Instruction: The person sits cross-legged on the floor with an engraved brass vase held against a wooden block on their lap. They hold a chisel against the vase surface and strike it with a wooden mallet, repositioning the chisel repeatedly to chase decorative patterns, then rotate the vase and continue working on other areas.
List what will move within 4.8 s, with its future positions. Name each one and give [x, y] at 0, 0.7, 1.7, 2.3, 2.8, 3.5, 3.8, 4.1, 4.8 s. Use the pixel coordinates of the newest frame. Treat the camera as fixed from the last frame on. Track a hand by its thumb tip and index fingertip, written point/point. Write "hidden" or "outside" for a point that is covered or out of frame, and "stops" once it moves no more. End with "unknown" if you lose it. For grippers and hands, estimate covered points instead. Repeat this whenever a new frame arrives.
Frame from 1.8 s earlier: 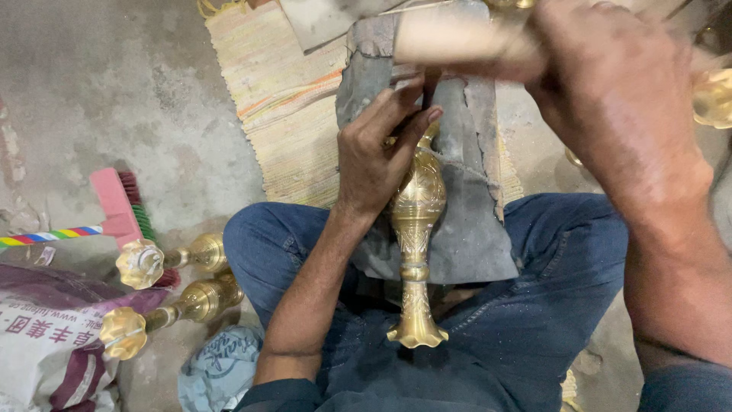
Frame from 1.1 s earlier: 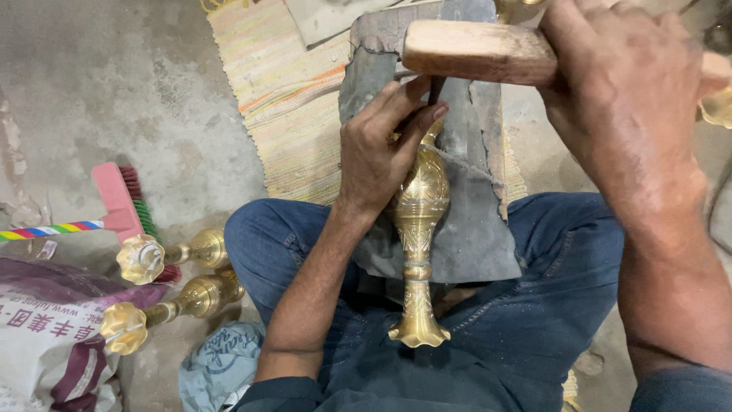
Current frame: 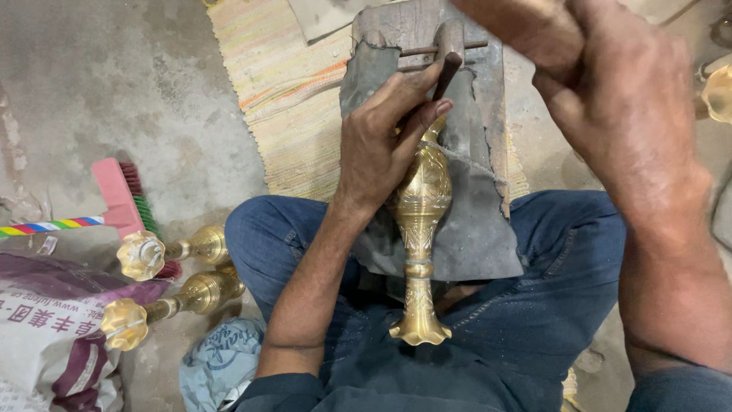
wooden mallet: [538, 29] [522, 33] [503, 36] [504, 37] [505, 37] [511, 25] [519, 18] [514, 29] [524, 22]
metal chisel: [443, 85] [415, 56] [430, 96] [427, 90] [425, 89] [427, 80] stops
left hand: [443, 111]/[438, 69] [424, 89]/[408, 37] [441, 114]/[427, 89] [437, 112]/[426, 80] [436, 107]/[423, 72] [436, 106]/[425, 66] stops
right hand: [564, 73]/[577, 46] [546, 63]/[566, 38] [543, 52]/[558, 11] [539, 45]/[542, 21] [533, 38]/[544, 12] [548, 53]/[572, 30] [532, 63]/[561, 52] [540, 60]/[565, 55] [560, 58]/[574, 36]

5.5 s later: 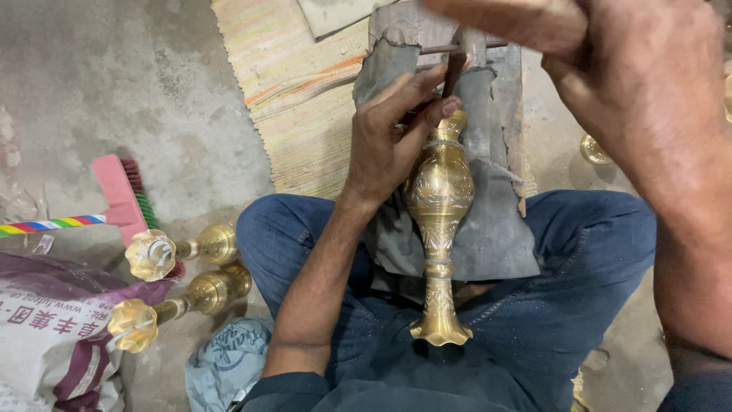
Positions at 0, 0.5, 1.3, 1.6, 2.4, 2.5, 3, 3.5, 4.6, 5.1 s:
wooden mallet: [538, 21] [432, 85] [517, 45] [540, 51] [546, 62] [557, 48] [545, 60] [558, 44] [572, 41] [540, 56]
metal chisel: [451, 80] [335, 53] [459, 101] [451, 99] [451, 107] [453, 100] [449, 102] [456, 95] [457, 88] [456, 89]
left hand: [452, 111]/[445, 72] [348, 62]/[335, 29] [463, 114]/[462, 85] [448, 117]/[440, 89] [453, 119]/[445, 100] [450, 120]/[448, 84] [451, 121]/[450, 92] [454, 117]/[452, 81] [454, 114]/[452, 73] [458, 111]/[454, 82]
right hand: [581, 62]/[582, 32] [446, 137]/[453, 110] [539, 73]/[550, 19] [577, 71]/[580, 31] [587, 75]/[597, 44] [584, 76]/[594, 46] [579, 73]/[595, 40] [578, 67]/[595, 43] [576, 72]/[592, 55] [566, 74]/[579, 47]

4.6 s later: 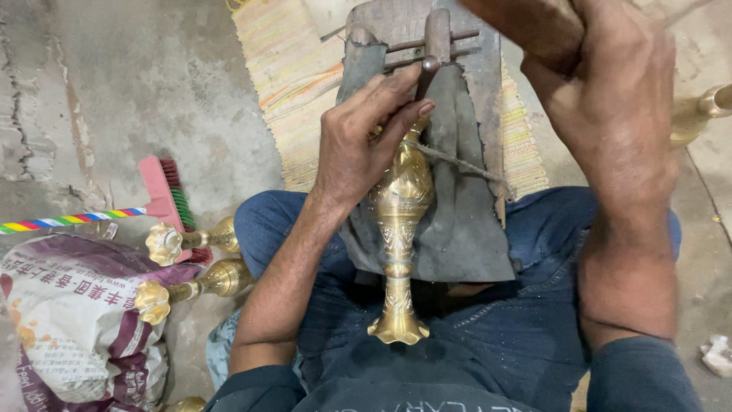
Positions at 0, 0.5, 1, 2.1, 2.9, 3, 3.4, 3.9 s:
wooden mallet: [543, 25] [512, 44] [513, 34] [541, 26] [511, 25] [510, 28] [510, 29] [490, 41]
left hand: [424, 111]/[414, 70] [429, 108]/[420, 78] [427, 112]/[418, 69] [431, 109]/[424, 68] [431, 106]/[424, 62] [430, 108]/[424, 62] [429, 108]/[426, 62] [433, 109]/[429, 75]
right hand: [554, 58]/[563, 39] [545, 61]/[551, 31] [525, 52]/[540, 25] [554, 59]/[553, 28] [526, 56]/[540, 28] [533, 51]/[541, 22] [521, 57]/[536, 26] [508, 45]/[533, 17]

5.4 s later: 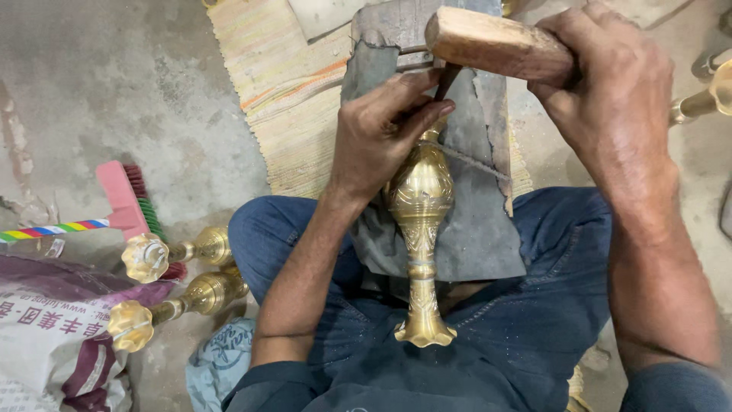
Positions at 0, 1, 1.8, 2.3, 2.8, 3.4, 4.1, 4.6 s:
wooden mallet: [520, 50] [521, 32] [511, 36] [556, 34] [511, 38] [509, 42] [525, 40] [518, 38]
metal chisel: [444, 87] [444, 81] [445, 83] [450, 79] [451, 82] [452, 80] [453, 81] [421, 87]
left hand: [447, 111]/[440, 78] [447, 109]/[442, 72] [449, 107]/[443, 72] [450, 109]/[445, 69] [451, 108]/[448, 73] [451, 107]/[451, 71] [448, 112]/[451, 70] [430, 107]/[414, 71]
right hand: [547, 77]/[556, 48] [547, 63]/[563, 31] [551, 71]/[562, 36] [531, 60]/[561, 37] [534, 59]/[558, 22] [530, 62]/[555, 29] [545, 76]/[559, 44] [565, 67]/[575, 38]

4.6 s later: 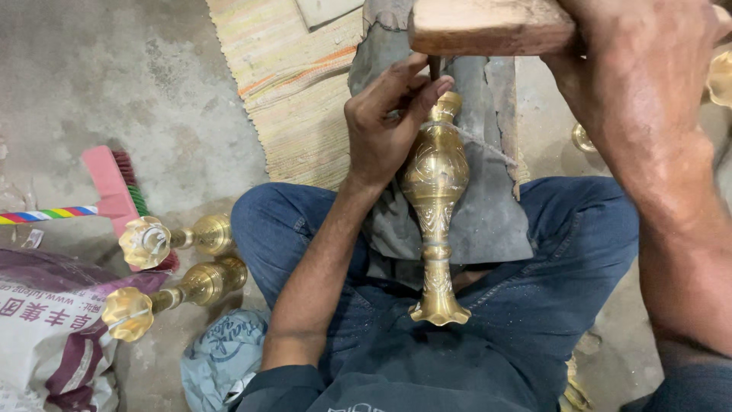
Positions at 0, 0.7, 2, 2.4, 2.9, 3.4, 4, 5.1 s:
wooden mallet: [532, 25] [548, 4] [541, 0] outside [516, 17] [519, 5] outside outside
right hand: [576, 54]/[588, 25] [561, 36]/[588, 18] [558, 34]/[578, 2] [571, 34]/[585, 2] [558, 31]/[586, 21] [557, 16]/[573, 3] [556, 10]/outside [545, 9]/outside

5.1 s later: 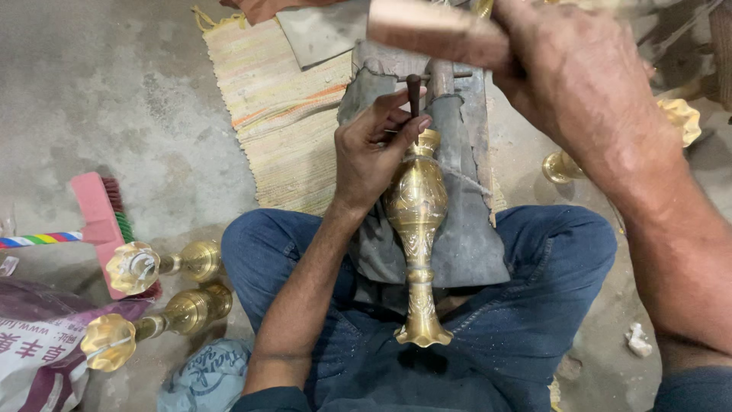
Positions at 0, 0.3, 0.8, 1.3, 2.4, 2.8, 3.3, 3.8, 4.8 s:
wooden mallet: [475, 40] [484, 28] [490, 30] [500, 56] [496, 58] [484, 36] [492, 20] [498, 45] [497, 59]
left hand: [425, 124]/[415, 87] [424, 127]/[420, 92] [424, 125]/[417, 89] [423, 125]/[413, 115] [424, 124]/[414, 90] [425, 123]/[419, 88] [424, 122]/[417, 84] stops
right hand: [507, 63]/[511, 42] [510, 55]/[515, 23] [505, 58]/[516, 30] [521, 56]/[520, 34] [511, 53]/[518, 36] [505, 60]/[512, 25] [495, 55]/[507, 11] [509, 56]/[515, 26] [506, 62]/[514, 35]

